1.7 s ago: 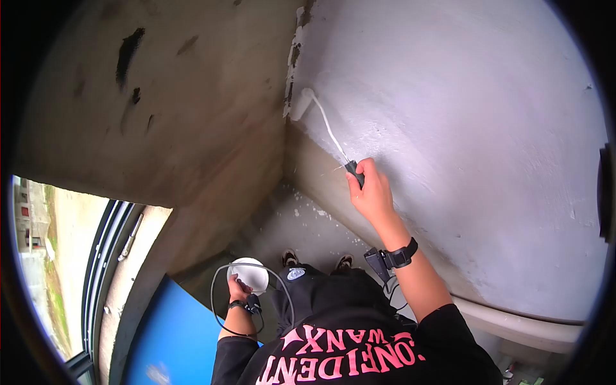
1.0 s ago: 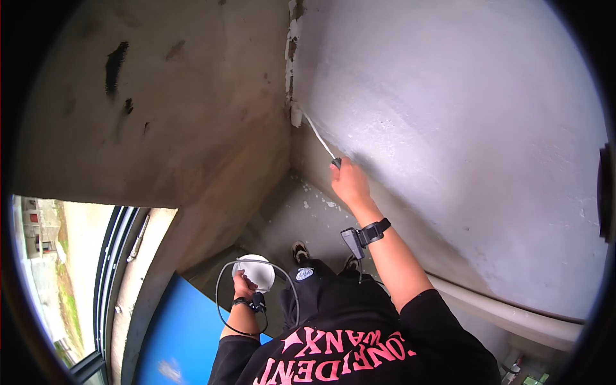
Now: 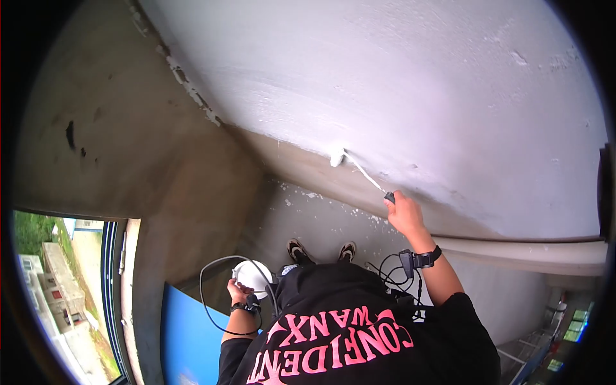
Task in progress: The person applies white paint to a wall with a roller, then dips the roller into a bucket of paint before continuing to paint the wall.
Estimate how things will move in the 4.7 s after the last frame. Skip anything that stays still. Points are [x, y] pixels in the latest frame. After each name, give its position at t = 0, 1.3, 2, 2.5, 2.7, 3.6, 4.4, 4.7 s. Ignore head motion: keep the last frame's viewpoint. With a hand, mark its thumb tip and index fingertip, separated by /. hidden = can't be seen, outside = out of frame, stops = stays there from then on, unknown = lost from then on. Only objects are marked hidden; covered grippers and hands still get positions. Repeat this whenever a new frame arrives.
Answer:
small paint roller with dark handle: [362, 170] [385, 194] [439, 206] [443, 206] [434, 203] [399, 173] [431, 192] [431, 193]
white paint bucket: [252, 278] [258, 272] [260, 275] [262, 271] [259, 273] [256, 279] [253, 276] [264, 276]
left hand: [233, 277]/[237, 285] [237, 269]/[241, 277] [239, 269]/[241, 278] [242, 266]/[244, 276] [238, 267]/[240, 276] [235, 274]/[239, 283] [234, 272]/[238, 278] [246, 272]/[251, 278]
right hand: [387, 202]/[396, 201] [402, 223]/[409, 223] [449, 241]/[454, 242] [452, 241]/[457, 245] [443, 236]/[450, 240] [417, 211]/[427, 214] [447, 228]/[456, 232] [449, 224]/[456, 225]

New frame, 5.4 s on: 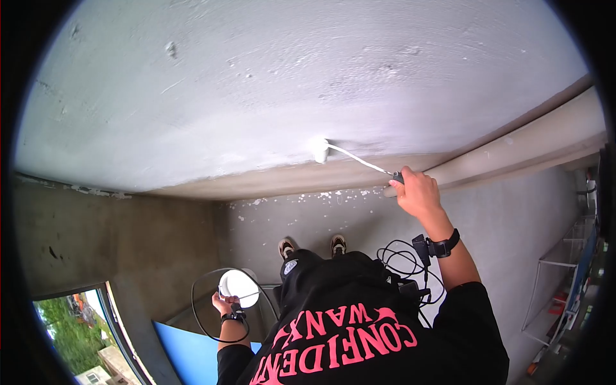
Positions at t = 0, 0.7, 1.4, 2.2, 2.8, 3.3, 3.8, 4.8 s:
small paint roller with dark handle: [358, 160] [346, 167] [342, 171] [444, 187] [386, 226] [376, 254] [386, 253] [411, 247]
white paint bucket: [239, 288] [237, 285] [237, 293] [290, 282] [313, 256] [355, 251] [362, 244] [358, 255]
left hand: [215, 291]/[221, 296] [217, 287]/[221, 293] [216, 295]/[221, 302] [268, 278]/[271, 286] [293, 250]/[296, 258] [331, 234]/[338, 242] [337, 222]/[343, 234] [338, 238]/[338, 241]
right hand: [394, 182]/[406, 182] [377, 194]/[391, 192] [372, 193]/[384, 192] [449, 229]/[454, 234] [412, 267]/[418, 269] [402, 275]/[402, 270] [409, 280]/[412, 271] [441, 297]/[450, 288]

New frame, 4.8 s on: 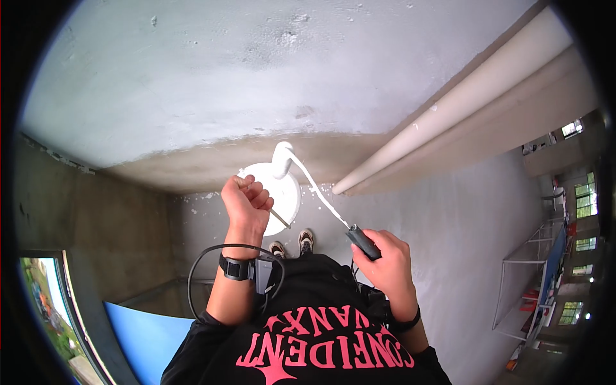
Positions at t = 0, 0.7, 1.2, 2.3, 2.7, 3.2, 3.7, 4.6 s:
white paint bucket: [267, 198] [261, 201] [264, 201] [250, 206] stops
left hand: [247, 179]/[248, 183] [242, 183]/[242, 187] [248, 188]/[244, 181] [248, 190]/[238, 188] stops
right hand: [356, 246]/[364, 235] [359, 246]/[365, 234] [359, 241]/[365, 229] [355, 237]/[360, 223] [352, 236]/[352, 224] [351, 237]/[351, 226] [350, 234]/[352, 228] [369, 225]/[367, 215]

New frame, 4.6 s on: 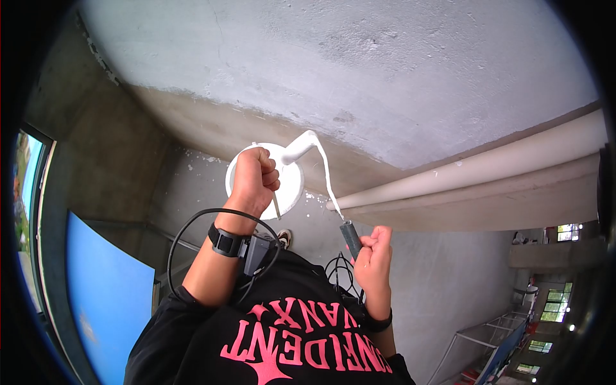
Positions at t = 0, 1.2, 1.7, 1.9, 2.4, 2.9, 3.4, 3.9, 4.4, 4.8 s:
small paint roller with dark handle: [327, 181] [329, 180] [327, 185] [327, 185] [327, 184] [326, 185] [329, 182] [336, 186] [332, 193] [327, 194]
white paint bucket: [265, 181] [265, 179] [263, 178] [263, 178] [265, 177] [267, 177] [269, 176] [278, 181] stops
left hand: [268, 163]/[258, 159] [264, 160]/[254, 157] [264, 159]/[253, 156] [262, 158]/[258, 155] [263, 158]/[258, 154] [264, 149]/[257, 155] [263, 140]/[257, 155] stops
right hand: [369, 247]/[372, 236] [346, 239]/[354, 236] [346, 239]/[352, 240] [346, 239]/[353, 240] [346, 239]/[352, 242] [346, 239]/[352, 242] [346, 239]/[350, 239] [347, 242]/[347, 248] [342, 246]/[343, 251] [339, 244]/[337, 249]

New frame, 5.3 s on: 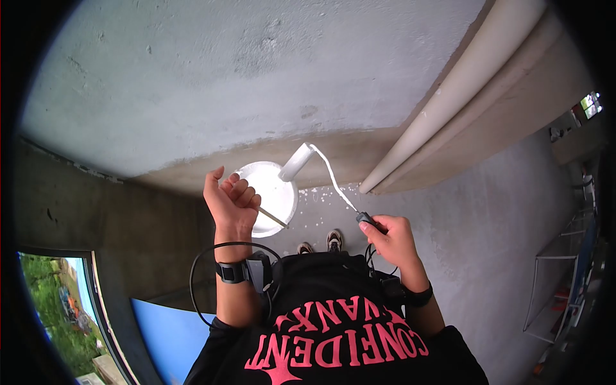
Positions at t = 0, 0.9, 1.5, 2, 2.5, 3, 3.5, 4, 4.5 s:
small paint roller with dark handle: [333, 180] [312, 172] [298, 172] [302, 172] [316, 164] [407, 140] [448, 100] [440, 88] [431, 92]
right hand: [364, 225]/[366, 229] [353, 215]/[362, 212] [339, 210]/[348, 201] [342, 210]/[354, 202] [352, 203]/[362, 194] [419, 184]/[418, 196] [463, 138]/[466, 137] [461, 122]/[464, 119] [455, 124]/[458, 120]

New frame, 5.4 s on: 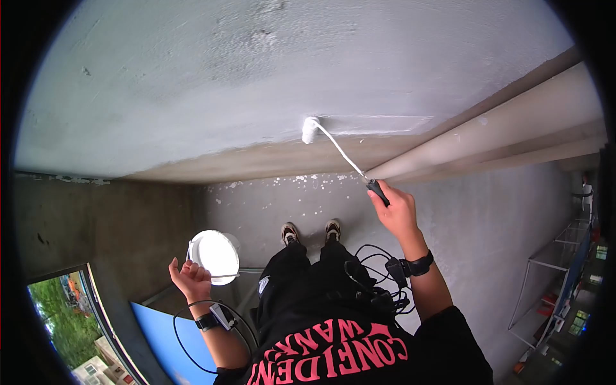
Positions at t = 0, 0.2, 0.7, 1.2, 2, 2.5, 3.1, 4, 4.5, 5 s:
small paint roller with dark handle: [343, 154] [329, 154] [265, 145] [222, 137] [346, 125] [269, 112] [201, 113] [390, 92] [456, 112] [469, 120]
white paint bucket: [214, 257] [216, 259] [213, 258] [214, 255] [216, 254] [214, 258] [212, 256] [222, 254] [232, 254] [232, 251]
left hand: [174, 258]/[187, 267] [175, 259]/[188, 267] [182, 257]/[193, 265] [186, 255]/[198, 262] [175, 251]/[191, 259] [177, 253]/[191, 261] [180, 251]/[194, 259] [186, 247]/[197, 260] [198, 249]/[204, 261] [196, 242]/[206, 254]
right hand: [372, 193]/[376, 183] [359, 191]/[364, 181] [300, 173]/[303, 161] [259, 154]/[262, 142] [387, 162]/[392, 151] [325, 145]/[327, 127] [244, 130]/[253, 124] [430, 128]/[433, 118] [480, 150]/[483, 144] [481, 161]/[486, 156]

